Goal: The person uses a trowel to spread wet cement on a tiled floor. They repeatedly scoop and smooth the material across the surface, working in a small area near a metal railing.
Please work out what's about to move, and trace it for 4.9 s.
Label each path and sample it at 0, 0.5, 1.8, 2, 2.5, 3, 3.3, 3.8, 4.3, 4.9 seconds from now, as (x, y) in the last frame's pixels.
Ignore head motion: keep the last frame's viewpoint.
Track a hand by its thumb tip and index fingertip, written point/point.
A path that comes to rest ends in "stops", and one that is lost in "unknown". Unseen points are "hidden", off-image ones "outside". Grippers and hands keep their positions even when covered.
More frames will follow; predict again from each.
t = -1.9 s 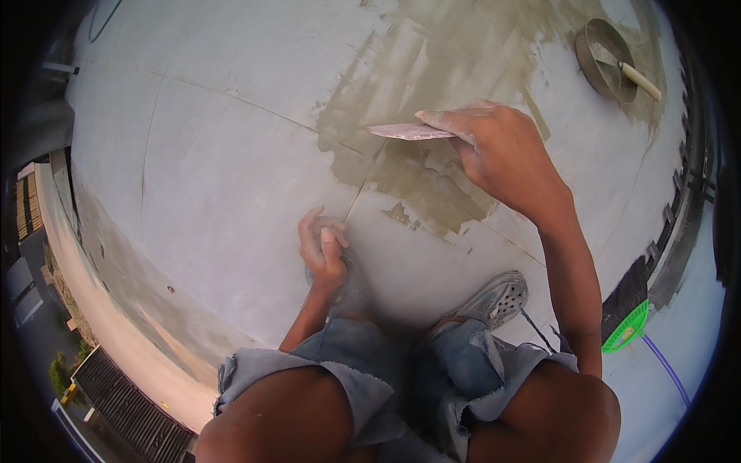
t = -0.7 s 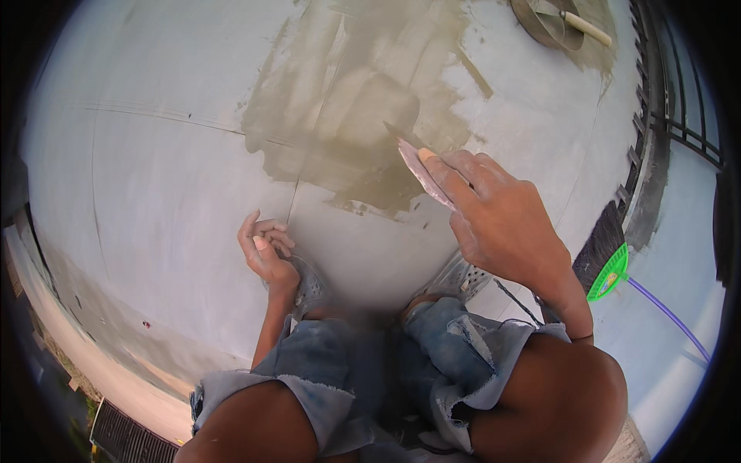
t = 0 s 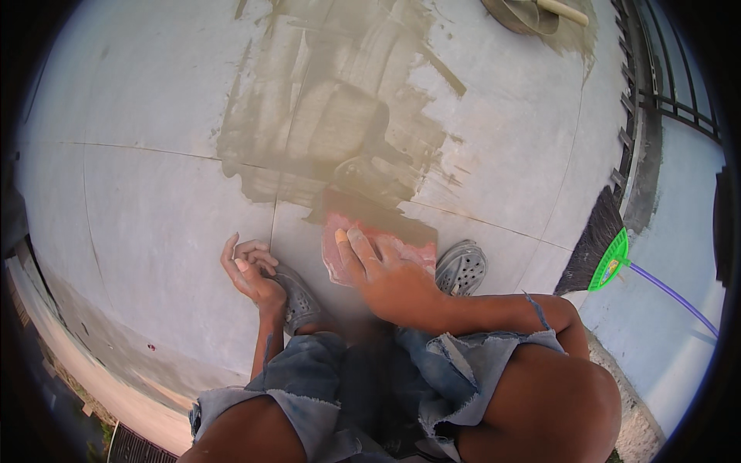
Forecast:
red plastic cement scraper: (377, 240) (397, 148) (411, 199) (410, 201) (379, 260) (394, 245) (388, 229) (380, 161) (426, 161) (383, 257)
left hand: (233, 259)/(234, 234) (232, 255)/(233, 231) (273, 238)/(265, 224) (267, 236)/(259, 223) (264, 235)/(257, 222) (271, 237)/(263, 222) (268, 237)/(261, 223) (262, 232)/(257, 218) stops
right hand: (366, 272)/(347, 234) (434, 181)/(394, 139) (442, 221)/(411, 191) (446, 221)/(414, 191) (371, 292)/(343, 265) (396, 279)/(365, 244) (423, 258)/(385, 216) (395, 192)/(367, 189) (436, 185)/(407, 180) (393, 282)/(363, 250)

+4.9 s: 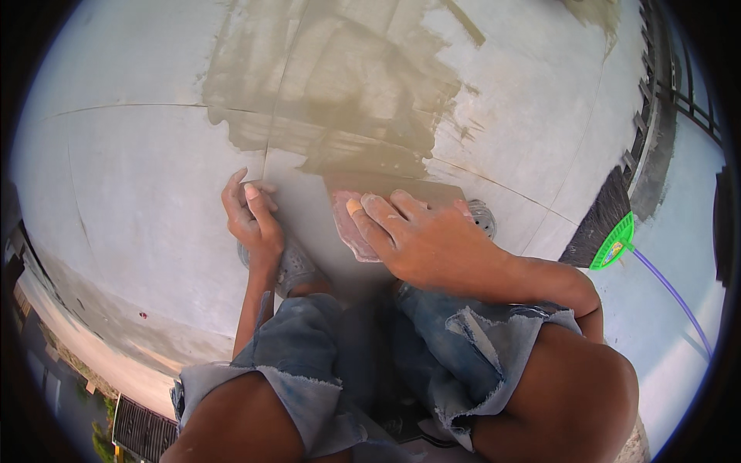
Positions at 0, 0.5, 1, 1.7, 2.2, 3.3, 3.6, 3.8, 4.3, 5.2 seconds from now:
red plastic cement scraper: (388, 212) (366, 196) (463, 96) (458, 98) (453, 112) (466, 100) (435, 103) (450, 99) (441, 108) (438, 59)
right hand: (398, 241)/(366, 202) (406, 215)/(372, 184) (484, 84)/(485, 64) (466, 77)/(465, 52) (470, 105)/(474, 71) (479, 83)/(484, 55) (450, 85)/(456, 51) (460, 84)/(463, 50) (450, 99)/(454, 66) (455, 31)/(468, 8)

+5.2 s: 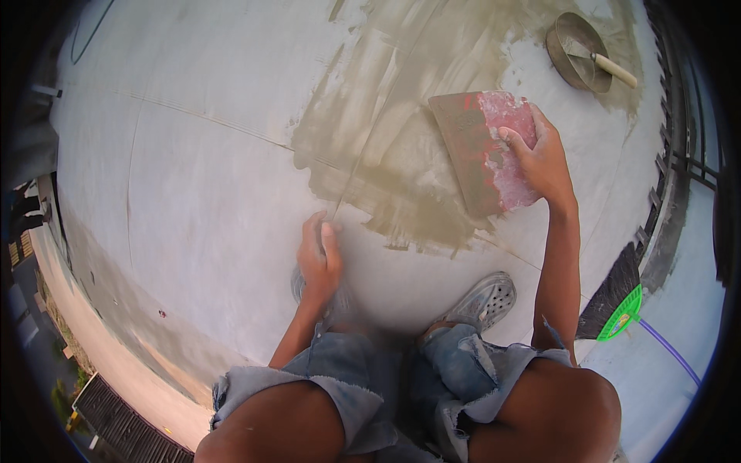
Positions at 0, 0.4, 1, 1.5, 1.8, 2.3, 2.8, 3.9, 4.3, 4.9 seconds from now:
red plastic cement scraper: (486, 150) (508, 193) (444, 146) (420, 155) (443, 179) (387, 175) (466, 66) outside outside outside
left hand: (324, 226)/(321, 212) (308, 222)/(311, 212) (311, 224)/(308, 211) (313, 223)/(313, 213) (313, 224)/(313, 213) (305, 226)/(297, 213) (310, 227)/(296, 213) (312, 236)/(304, 223) (316, 239)/(308, 225) (321, 237)/(313, 222)
right hand: (502, 129)/(514, 107) (530, 178)/(542, 166) (475, 136)/(490, 126) (449, 143)/(470, 129) (470, 165)/(489, 151) (391, 155)/(397, 128) (484, 49)/(503, 36) outside outside outside

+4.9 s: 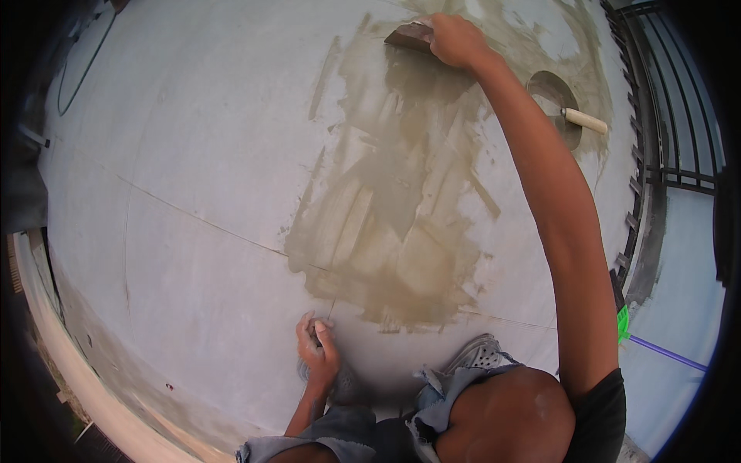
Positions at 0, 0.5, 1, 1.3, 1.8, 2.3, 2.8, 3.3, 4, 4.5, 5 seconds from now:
red plastic cement scraper: (419, 42) (405, 107) (397, 195) (417, 231) (432, 270) (446, 281) (487, 269) (469, 251) (440, 103) (452, 77) (476, 92)
left hand: (317, 325)/(308, 311) (315, 322)/(308, 307) (312, 318)/(306, 304) (308, 316)/(303, 302) (305, 316)/(296, 301) (305, 316)/(297, 302) (309, 316)/(302, 302) (309, 316)/(303, 302) (309, 321)/(303, 308) (310, 325)/(303, 313) (312, 326)/(307, 313)
right hand: (429, 43)/(428, 34) (427, 118)/(399, 103) (405, 209)/(380, 202) (402, 259)/(382, 256) (433, 301)/(418, 301) (444, 309)/(429, 309) (508, 252)/(510, 227) (491, 249)/(503, 232) (467, 91)/(487, 78) (471, 61)/(480, 50) (484, 71)/(495, 58)

